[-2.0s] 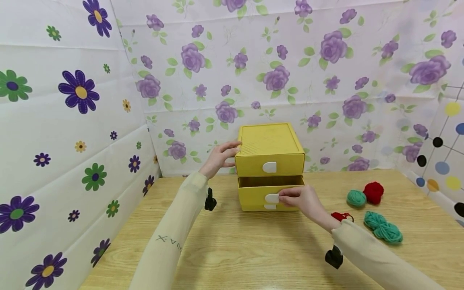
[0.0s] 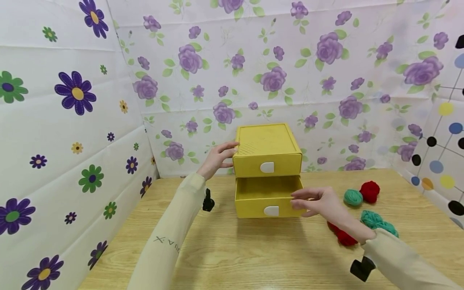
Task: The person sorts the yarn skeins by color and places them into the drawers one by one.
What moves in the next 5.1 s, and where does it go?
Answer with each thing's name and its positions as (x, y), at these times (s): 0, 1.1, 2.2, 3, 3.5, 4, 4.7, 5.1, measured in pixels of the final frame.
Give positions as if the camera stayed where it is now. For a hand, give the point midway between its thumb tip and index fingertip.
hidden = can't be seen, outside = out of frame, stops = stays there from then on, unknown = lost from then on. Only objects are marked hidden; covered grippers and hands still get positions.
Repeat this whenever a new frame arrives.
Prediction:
round teal yarn ball: (353, 197) (353, 197) (353, 197) (352, 197) (342, 190) (335, 186) (326, 178) (318, 175)
right hand: (289, 198) (338, 177) (345, 191) (344, 194) (335, 186) (329, 182) (322, 175) (314, 173)

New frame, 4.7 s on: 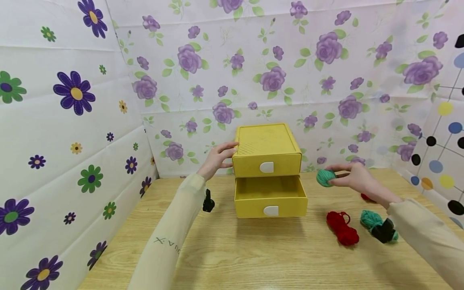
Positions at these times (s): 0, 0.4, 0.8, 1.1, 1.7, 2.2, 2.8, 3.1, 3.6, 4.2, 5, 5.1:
round teal yarn ball: (326, 178) (318, 175) (310, 175) (302, 177) (281, 180) (262, 181) (254, 182) (250, 198) stops
right hand: (321, 175) (314, 172) (307, 172) (299, 174) (278, 177) (259, 179) (251, 180) (250, 180) (258, 176) (286, 174) (335, 183) (340, 187)

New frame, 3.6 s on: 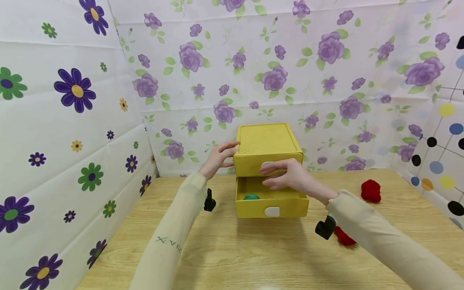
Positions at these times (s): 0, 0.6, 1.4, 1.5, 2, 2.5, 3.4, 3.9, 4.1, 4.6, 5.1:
long teal yarn skein: (382, 226) (382, 226) (382, 226) (382, 226) (382, 226) (382, 226) (382, 226) (381, 227) (379, 226) (375, 219) (365, 208)
right hand: (259, 176) (288, 174) (336, 183) (341, 187) (358, 197) (372, 205) (370, 217) (372, 220) (371, 218) (370, 213) (360, 202)

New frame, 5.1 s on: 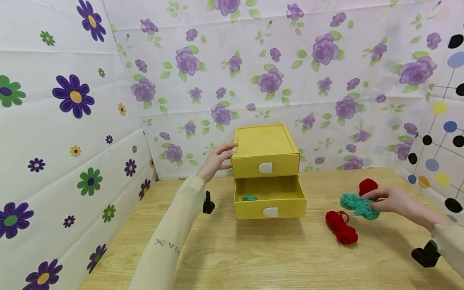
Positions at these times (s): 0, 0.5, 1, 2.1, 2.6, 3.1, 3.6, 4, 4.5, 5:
long teal yarn skein: (360, 206) (345, 194) (331, 189) (298, 180) (284, 183) (279, 183) (285, 197) stops
right hand: (357, 201) (344, 188) (331, 183) (299, 174) (285, 177) (279, 178) (280, 176) (282, 176) (282, 178) (281, 189)

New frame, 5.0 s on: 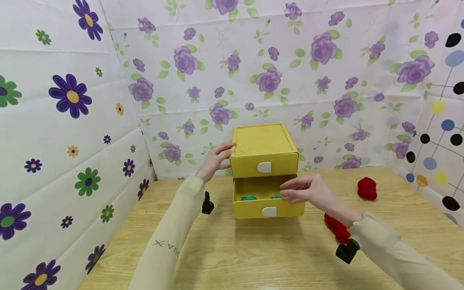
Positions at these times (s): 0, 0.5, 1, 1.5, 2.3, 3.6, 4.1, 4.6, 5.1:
yellow middle drawer with white tab: (269, 205) (269, 205) (269, 205) (269, 205) (268, 203) (265, 191) (266, 187) stops
right hand: (280, 189) (278, 202) (275, 208) (273, 209) (272, 205) (268, 190) (267, 186) (266, 184) (269, 189)

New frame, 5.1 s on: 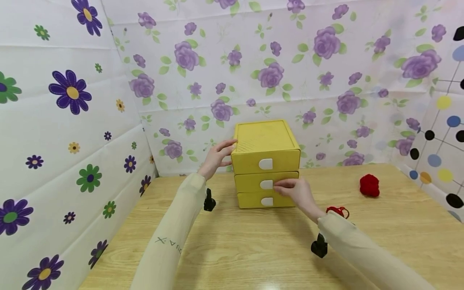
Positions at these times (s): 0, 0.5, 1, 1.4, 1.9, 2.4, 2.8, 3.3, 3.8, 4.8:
yellow bottom drawer with white tab: (267, 200) (267, 200) (267, 200) (267, 200) (267, 201) (268, 205) (269, 209) (270, 214) (270, 219) (270, 221)
right hand: (270, 187) (271, 196) (270, 198) (269, 198) (269, 200) (270, 206) (272, 211) (273, 216) (274, 220) (277, 222)

